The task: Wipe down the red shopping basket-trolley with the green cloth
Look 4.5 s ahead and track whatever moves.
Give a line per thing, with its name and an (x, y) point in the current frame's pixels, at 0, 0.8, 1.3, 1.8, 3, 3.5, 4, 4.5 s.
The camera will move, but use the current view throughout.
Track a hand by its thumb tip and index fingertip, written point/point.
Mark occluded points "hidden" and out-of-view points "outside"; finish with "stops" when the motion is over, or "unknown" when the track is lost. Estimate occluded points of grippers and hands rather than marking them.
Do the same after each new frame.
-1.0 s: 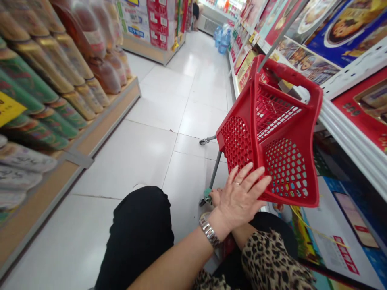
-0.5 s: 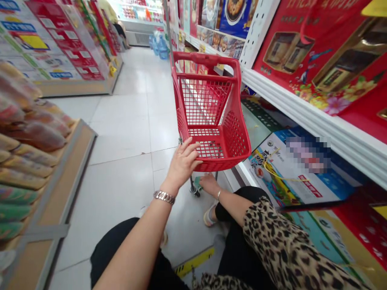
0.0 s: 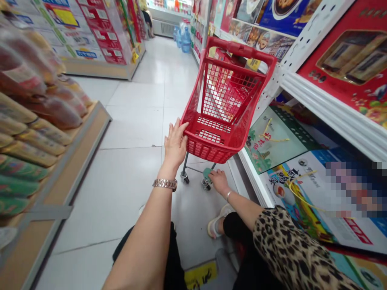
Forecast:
red shopping basket-trolley: (221, 109) (209, 101) (205, 98) (191, 93) (194, 95) (192, 98) (193, 101) (193, 105)
green cloth: (207, 173) (190, 163) (198, 156) (205, 141) (200, 141) (196, 156) (189, 162) (182, 177)
left hand: (184, 138)/(189, 123) (173, 137)/(179, 115) (169, 124)/(169, 117) (148, 123)/(135, 117) (168, 123)/(152, 115) (160, 126)/(151, 126) unknown
right hand: (211, 177)/(208, 180) (193, 166)/(192, 169) (201, 160)/(199, 162) (210, 145)/(204, 142) (202, 146)/(197, 144) (200, 159)/(196, 157) (190, 168)/(187, 163) (184, 179)/(182, 179)

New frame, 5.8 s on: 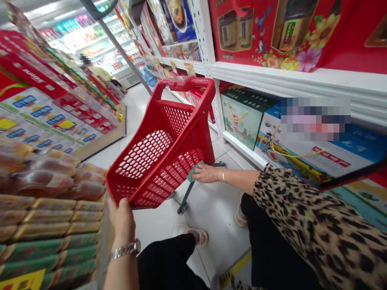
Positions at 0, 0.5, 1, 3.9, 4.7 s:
red shopping basket-trolley: (166, 147) (164, 145) hidden (167, 150) (176, 146)
green cloth: (193, 173) (208, 159) (197, 129) (187, 157) (197, 146)
right hand: (196, 178)/(197, 181) (209, 163)/(211, 167) (205, 133)/(196, 129) (196, 160)/(187, 159) (203, 153)/(197, 146)

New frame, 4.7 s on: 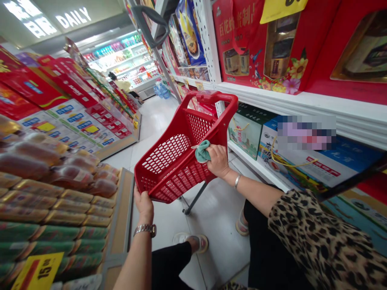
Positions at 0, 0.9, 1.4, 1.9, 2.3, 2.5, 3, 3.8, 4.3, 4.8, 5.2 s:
red shopping basket-trolley: (184, 151) (188, 150) (191, 150) (189, 150) (189, 149) (189, 149) (194, 145) (195, 147) (191, 147) stops
green cloth: (203, 151) (170, 190) (190, 174) (216, 145) (196, 163) (184, 174) (169, 190) (211, 158) (193, 174) (171, 197) (190, 177)
right hand: (207, 157)/(203, 152) (175, 194)/(172, 195) (193, 176)/(190, 177) (220, 147)/(214, 144) (199, 164)/(193, 162) (188, 176)/(183, 177) (172, 196)/(169, 197) (213, 157)/(209, 158) (197, 174)/(192, 175) (173, 200)/(173, 201) (191, 180)/(191, 181)

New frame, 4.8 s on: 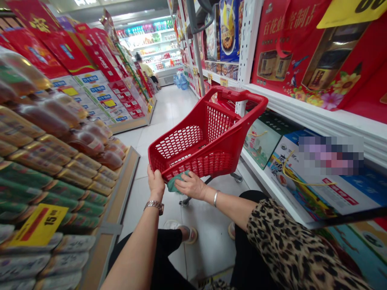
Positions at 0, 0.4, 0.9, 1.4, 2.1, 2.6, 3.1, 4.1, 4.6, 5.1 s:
red shopping basket-trolley: (204, 140) (202, 142) (200, 143) (200, 143) (203, 141) (201, 143) (201, 143) (192, 147) (185, 149) (184, 150)
green cloth: (176, 183) (198, 169) (231, 161) (203, 172) (179, 189) (213, 171) (233, 155) (237, 135) (212, 151) (239, 130)
left hand: (156, 171)/(152, 162) (156, 170)/(151, 162) (154, 169)/(150, 162) (154, 169)/(150, 162) (155, 170)/(151, 162) (155, 169)/(150, 162) (153, 169)/(149, 161) (148, 169)/(143, 160) (142, 170)/(139, 160) (134, 168)/(134, 162)
right hand: (177, 186)/(177, 187) (198, 171)/(198, 173) (237, 161)/(233, 161) (207, 172)/(204, 174) (182, 189)/(184, 190) (216, 171)/(214, 174) (235, 154)/(233, 155) (244, 144)/(236, 134) (220, 154)/(212, 151) (248, 140)/(240, 128)

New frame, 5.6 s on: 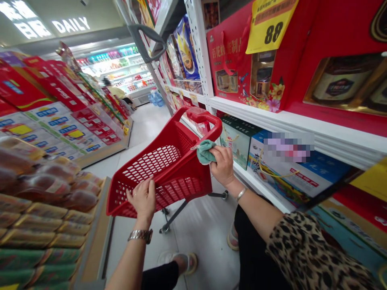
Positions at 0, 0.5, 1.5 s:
red shopping basket-trolley: (166, 167) (166, 164) (156, 171)
green cloth: (206, 151) (196, 173) (195, 168)
left hand: (149, 182)/(153, 178) (149, 179)/(155, 179) (127, 185)/(134, 190)
right hand: (213, 157)/(205, 151) (202, 174)/(197, 175) (200, 173)/(195, 172)

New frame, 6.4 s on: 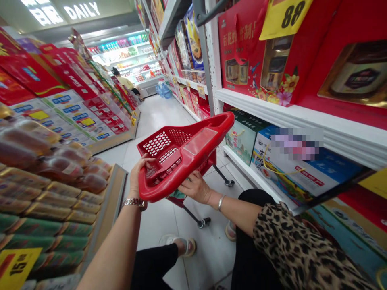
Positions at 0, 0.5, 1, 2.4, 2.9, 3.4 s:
green cloth: (179, 194) (205, 158) (208, 154) (177, 204) (168, 197) (181, 207)
left hand: (147, 160)/(147, 169) (145, 160)/(144, 169) (145, 160)/(143, 169) (146, 156)/(146, 164) (149, 155)/(152, 163) (149, 157)/(152, 166)
right hand: (181, 184)/(178, 187) (210, 157)/(205, 155) (209, 156)/(207, 151) (176, 204)/(180, 206) (172, 191)/(168, 192) (182, 207)/(184, 209)

